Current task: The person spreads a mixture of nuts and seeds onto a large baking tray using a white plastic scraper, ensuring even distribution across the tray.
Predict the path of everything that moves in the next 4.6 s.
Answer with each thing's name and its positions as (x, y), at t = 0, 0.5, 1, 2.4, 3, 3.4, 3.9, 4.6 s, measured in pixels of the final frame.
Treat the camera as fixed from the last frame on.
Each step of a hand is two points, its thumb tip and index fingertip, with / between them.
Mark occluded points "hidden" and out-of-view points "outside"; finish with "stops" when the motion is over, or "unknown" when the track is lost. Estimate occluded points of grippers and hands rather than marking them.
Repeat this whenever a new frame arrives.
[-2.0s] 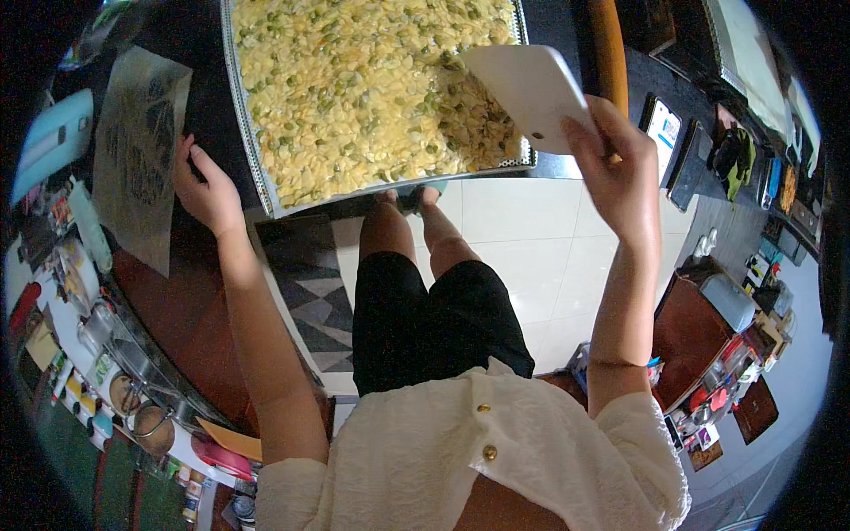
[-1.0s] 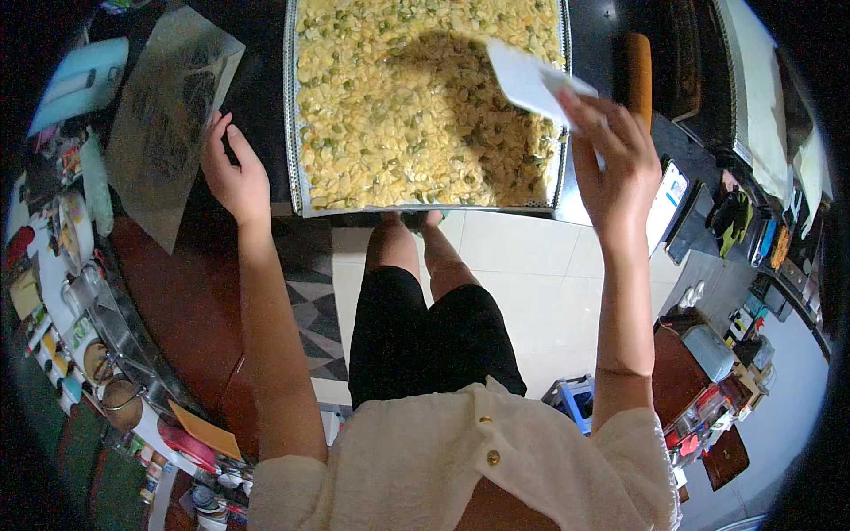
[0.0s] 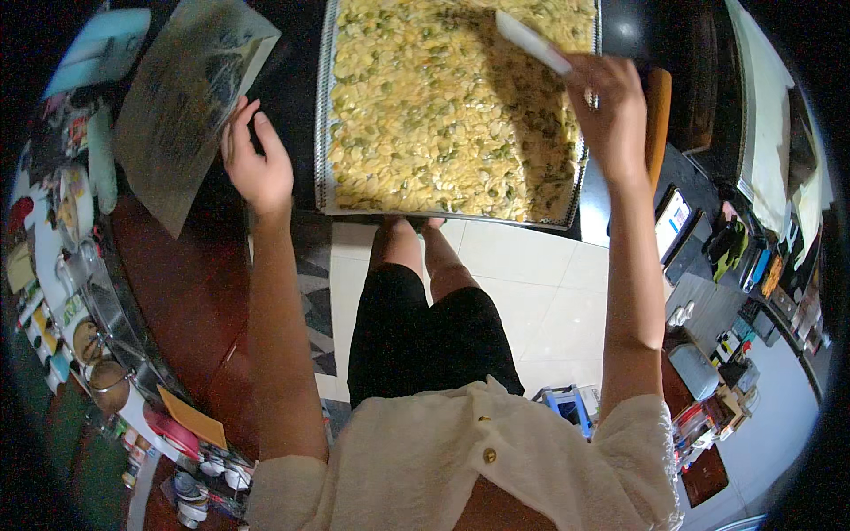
white plastic scraper: (534, 42) (554, 117) (484, 157) (445, 151) (420, 119) (427, 169) (499, 30) (427, 110)
left hand: (261, 113)/(255, 101) (265, 109)/(260, 97) (268, 108)/(260, 97) (264, 115)/(254, 105) (272, 115)/(265, 103) (277, 117)/(269, 102) (266, 123)/(260, 106) (304, 67)/(308, 51)
right hand: (575, 87)/(563, 50) (576, 135)/(580, 114) (520, 159)/(513, 134) (483, 182)/(469, 155) (460, 160)/(437, 135) (468, 197)/(444, 177) (522, 62)/(521, 45) (468, 141)/(457, 111)

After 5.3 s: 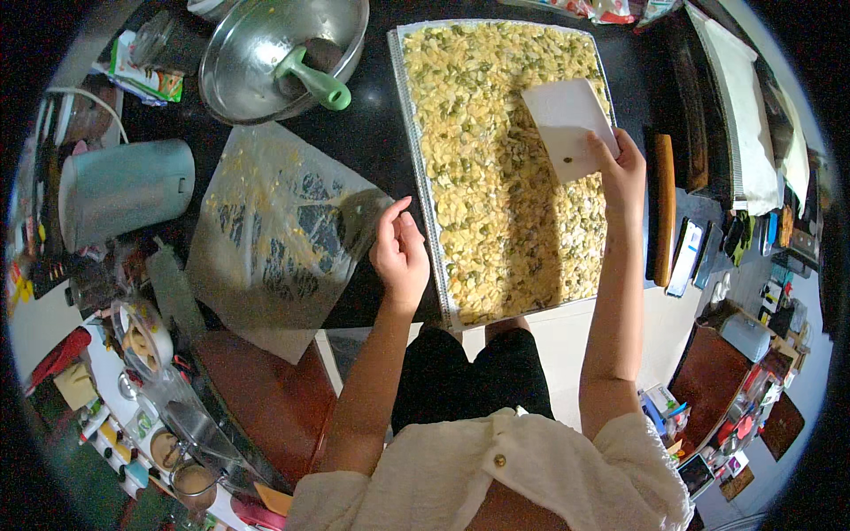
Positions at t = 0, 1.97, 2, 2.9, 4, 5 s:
white plastic scraper: (570, 127) (485, 59) (484, 71) (506, 177) (597, 77) (597, 73)
left hand: (406, 216)/(406, 201) (405, 223)/(403, 206) (404, 224)/(402, 207) (397, 218)/(399, 201) (386, 225)/(381, 210) (386, 224)/(381, 207)
right hand: (583, 134)/(585, 129) (529, 88)/(521, 61) (524, 103)/(512, 71) (545, 216)/(527, 184) (619, 89)/(614, 90) (618, 84)/(614, 86)

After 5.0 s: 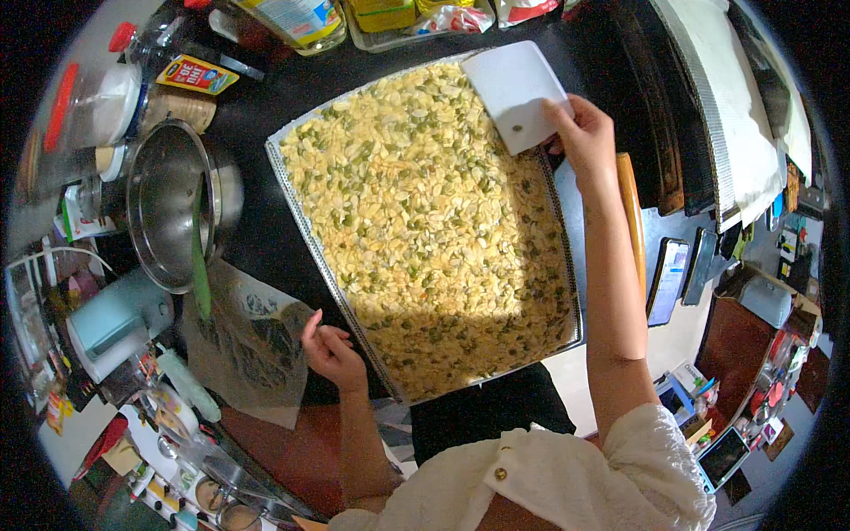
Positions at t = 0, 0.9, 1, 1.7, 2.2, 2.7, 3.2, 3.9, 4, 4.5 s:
white plastic scraper: (518, 93) (536, 96) (518, 99) (555, 88) (553, 88) (534, 122) (513, 128) (582, 139) (596, 155) (575, 165)
right hand: (545, 102)/(544, 101) (558, 109)/(557, 109) (543, 111)/(542, 110) (577, 103)/(577, 99) (570, 106)/(574, 101) (554, 163)/(547, 129) (538, 178)/(524, 143) (611, 156)/(606, 148) (621, 172)/(620, 165) (596, 190)/(604, 175)

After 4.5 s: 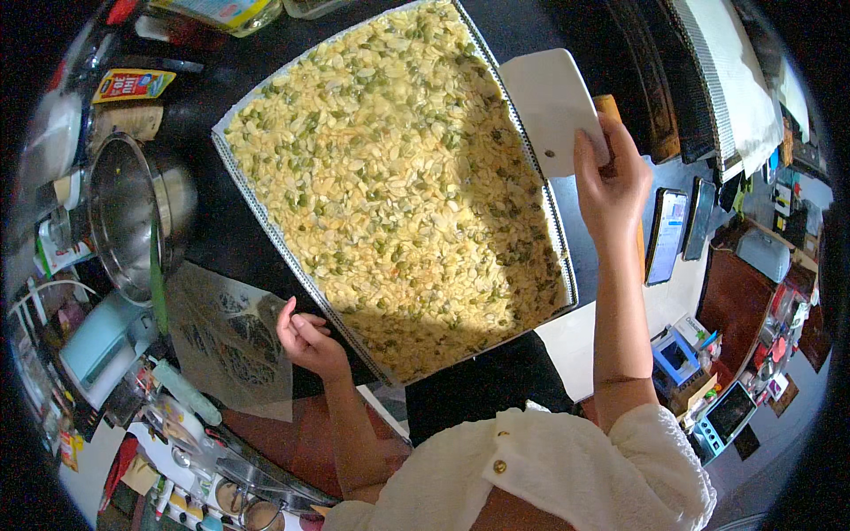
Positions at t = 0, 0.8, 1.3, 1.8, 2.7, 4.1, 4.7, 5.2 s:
white plastic scraper: (554, 110) (556, 115) (530, 166) (526, 214) (551, 210) (539, 168) (577, 170) (591, 182)
right hand: (581, 137)/(589, 119) (598, 167)/(586, 137) (569, 204)/(557, 182) (562, 252)/(550, 231) (594, 253)/(586, 232) (575, 185)/(569, 184) (605, 194)/(601, 189) (622, 200)/(615, 193)

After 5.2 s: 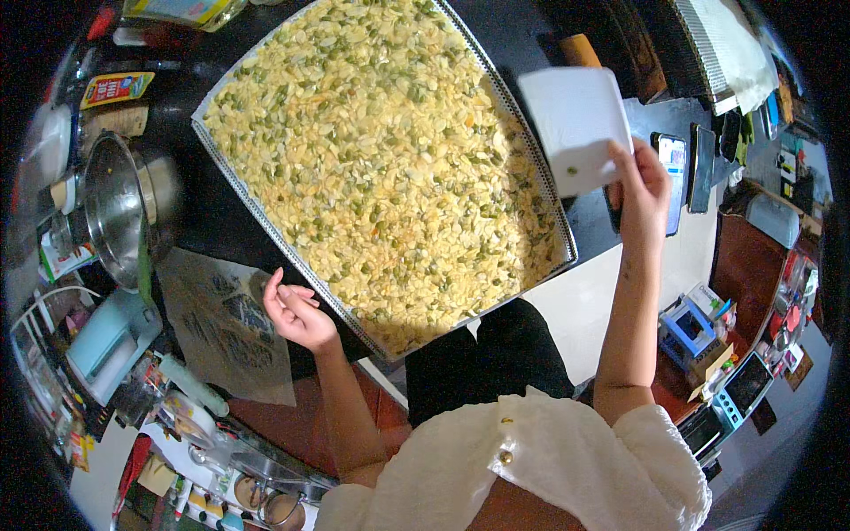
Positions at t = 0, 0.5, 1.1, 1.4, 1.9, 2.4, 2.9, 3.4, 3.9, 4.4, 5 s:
white plastic scraper: (578, 129) (584, 167) (568, 164) (555, 155) (550, 138) (543, 120) (549, 118) (536, 113) (565, 110) (550, 106) (531, 109)
right hand: (613, 143)/(606, 139) (616, 188)/(614, 183) (595, 194)/(601, 186) (583, 184)/(589, 179) (580, 170)/(586, 160) (577, 141)/(581, 132) (584, 133)/(584, 125) (570, 126)/(571, 122) (602, 126)/(595, 121) (579, 138)/(585, 123) (566, 134)/(573, 122)

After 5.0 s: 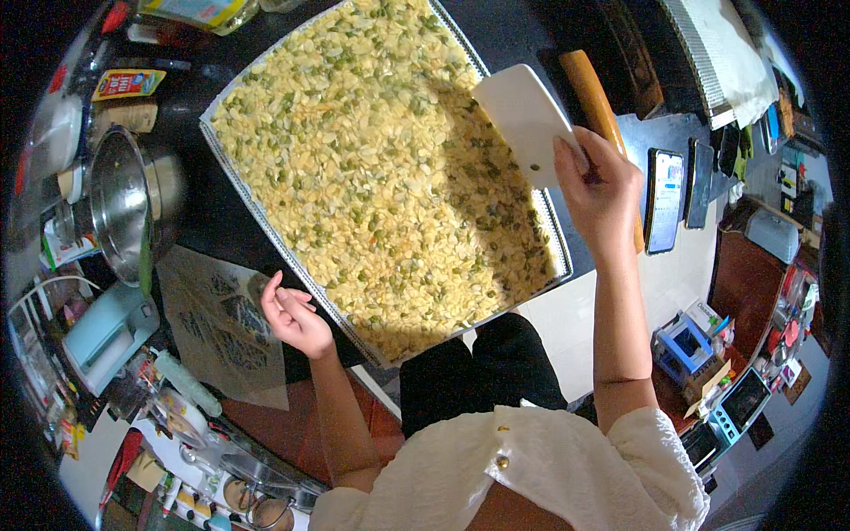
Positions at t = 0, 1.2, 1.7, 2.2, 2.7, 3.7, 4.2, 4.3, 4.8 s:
white plastic scraper: (529, 123) (499, 38) (445, 55) (403, 55) (357, 51) (309, 78) (289, 95) (289, 87) (267, 108)
right hand: (562, 149)/(569, 137) (528, 53)/(532, 46) (476, 75)/(481, 60) (431, 72)/(440, 63) (376, 64)/(394, 59) (329, 83)/(348, 77) (309, 95)/(325, 89) (306, 100)/(322, 90) (284, 114)/(301, 102)

